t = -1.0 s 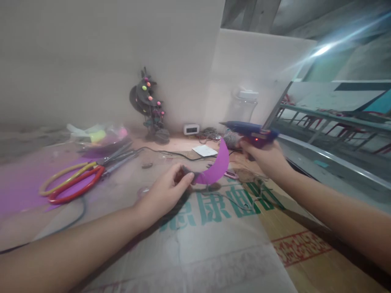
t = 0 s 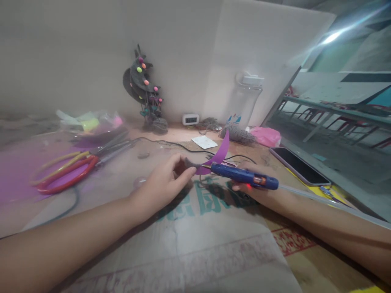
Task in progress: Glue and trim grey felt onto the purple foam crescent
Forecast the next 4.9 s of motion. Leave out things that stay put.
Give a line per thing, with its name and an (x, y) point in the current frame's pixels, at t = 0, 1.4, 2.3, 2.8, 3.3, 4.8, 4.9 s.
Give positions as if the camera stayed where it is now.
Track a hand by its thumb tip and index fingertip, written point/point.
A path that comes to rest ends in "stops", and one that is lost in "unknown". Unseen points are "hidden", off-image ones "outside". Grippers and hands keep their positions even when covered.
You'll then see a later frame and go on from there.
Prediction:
purple foam crescent: (219, 156) (221, 157) (221, 157) (218, 156) (223, 168) (215, 152) (215, 153)
blue hot glue gun: (243, 177) (245, 177) (245, 177) (244, 176) (272, 144) (220, 131) (220, 131)
grey yarn strand: (206, 180) (206, 180) (206, 180) (206, 180) (206, 180) (205, 170) (205, 171)
right hand: (229, 184)/(235, 181) (229, 184)/(237, 182) (230, 183)/(239, 183) (230, 183)/(238, 183) (254, 150)/(249, 157) (213, 187)/(216, 179) (208, 194)/(207, 182)

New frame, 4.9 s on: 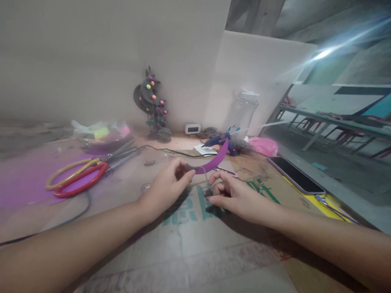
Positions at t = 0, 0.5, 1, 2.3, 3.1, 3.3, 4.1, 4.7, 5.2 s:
purple foam crescent: (216, 162) (214, 179) (214, 184) (208, 217) (203, 206) (203, 206) (201, 204) (198, 208) (199, 208)
blue hot glue gun: (219, 141) (219, 141) (219, 141) (219, 141) (219, 141) (219, 141) (239, 147) (235, 184) (234, 186)
grey yarn strand: (207, 178) (211, 176) (214, 180) (206, 195) stops
left hand: (194, 171)/(190, 173) (199, 178)/(197, 179) (200, 175)/(196, 181) (196, 182)/(199, 177) (199, 173)/(195, 183) (199, 173)/(195, 183) stops
right hand: (210, 200)/(209, 189) (225, 172)/(221, 175) (225, 181)/(227, 187) (219, 171)/(212, 160) (232, 151)/(234, 148) (229, 149)/(230, 141) (230, 158)/(227, 160) (226, 194)/(233, 194) (225, 195)/(232, 196)

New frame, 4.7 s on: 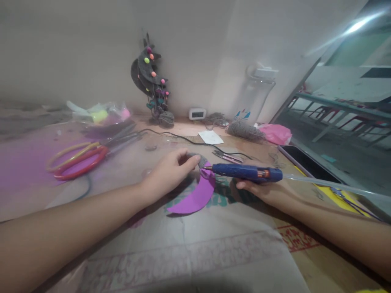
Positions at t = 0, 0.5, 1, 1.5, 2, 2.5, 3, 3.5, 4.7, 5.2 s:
blue hot glue gun: (246, 173) (244, 174) (244, 175) (244, 173) (245, 171) (246, 169) (247, 167) (252, 154) (232, 128) (231, 129)
right hand: (233, 182)/(240, 183) (231, 184)/(239, 184) (231, 183)/(239, 184) (231, 182)/(237, 182) (231, 180)/(238, 180) (233, 176)/(236, 176) (233, 175)/(230, 167) (242, 160)/(245, 167) (236, 135)/(241, 122) unknown

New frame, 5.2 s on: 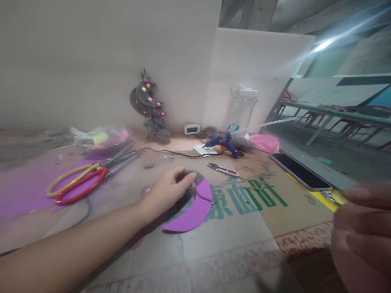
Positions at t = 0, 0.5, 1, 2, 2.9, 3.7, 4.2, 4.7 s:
purple foam crescent: (199, 210) (199, 207) (196, 201) (198, 207) (199, 217) (201, 222) (202, 224) (204, 218)
grey yarn strand: (210, 200) (210, 200) (204, 187) (205, 181) (208, 184) (209, 185) (209, 184) (213, 182)
left hand: (196, 174)/(192, 184) (194, 173)/(191, 182) (190, 168)/(186, 177) (195, 173)/(192, 183) (200, 179)/(195, 188) (201, 182)/(196, 191) stops

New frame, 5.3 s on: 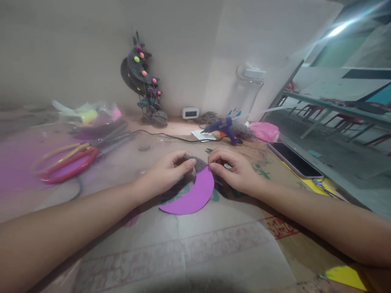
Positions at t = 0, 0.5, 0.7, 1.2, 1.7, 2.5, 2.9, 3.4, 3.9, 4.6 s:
purple foam crescent: (199, 195) (199, 196) (199, 190) (206, 197) (208, 200) (206, 190) (204, 187) (204, 187) (204, 184) (205, 179)
grey yarn strand: (208, 164) (209, 165) (211, 160) (205, 164) (205, 164) (214, 160) (214, 160) (213, 161) (211, 155) (213, 160)
left hand: (198, 161)/(194, 170) (198, 161)/(193, 171) (195, 158)/(192, 169) (198, 161)/(196, 173) (200, 165)/(202, 159) (194, 159)/(198, 155) (191, 156)/(194, 151) (193, 157)/(195, 153) (192, 155)/(194, 150) (189, 149)/(185, 152)
right hand: (210, 165)/(211, 169) (214, 157)/(212, 166) (213, 156)/(211, 153) (203, 168)/(203, 170) (203, 169)/(205, 172) (222, 143)/(222, 141) (224, 145)/(221, 155) (222, 155)/(234, 155) (216, 154)/(217, 155) (211, 161)/(218, 174)

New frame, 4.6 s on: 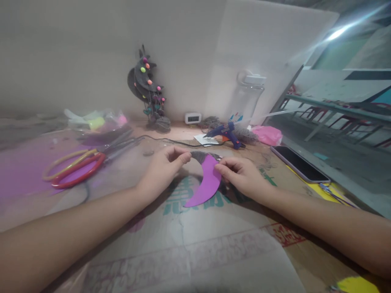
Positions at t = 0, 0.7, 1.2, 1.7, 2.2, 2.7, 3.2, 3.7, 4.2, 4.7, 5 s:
purple foam crescent: (209, 184) (204, 194) (207, 202) (207, 206) (202, 213) (203, 213) (203, 214) (201, 212) (198, 212) stops
pink thread snips: (218, 157) (218, 157) (220, 159) (225, 147) (211, 177) (209, 178) (209, 179) (214, 167) (214, 172) (214, 174) (215, 170)
grey yarn strand: (216, 165) (219, 186) stops
left hand: (192, 154)/(189, 157) (199, 161)/(196, 170) (204, 169)/(200, 173) (204, 174)/(199, 179) (204, 182)/(200, 187) (204, 184)/(200, 188) (204, 184)/(199, 188) (203, 176)/(201, 181) stops
right hand: (215, 166)/(221, 179) (231, 147)/(230, 142) (221, 161)/(218, 160) (231, 146)/(223, 145) (215, 174)/(206, 169) (213, 179)/(204, 174) (212, 178)/(204, 174) (217, 167)/(209, 166) (217, 175)/(209, 168) stops

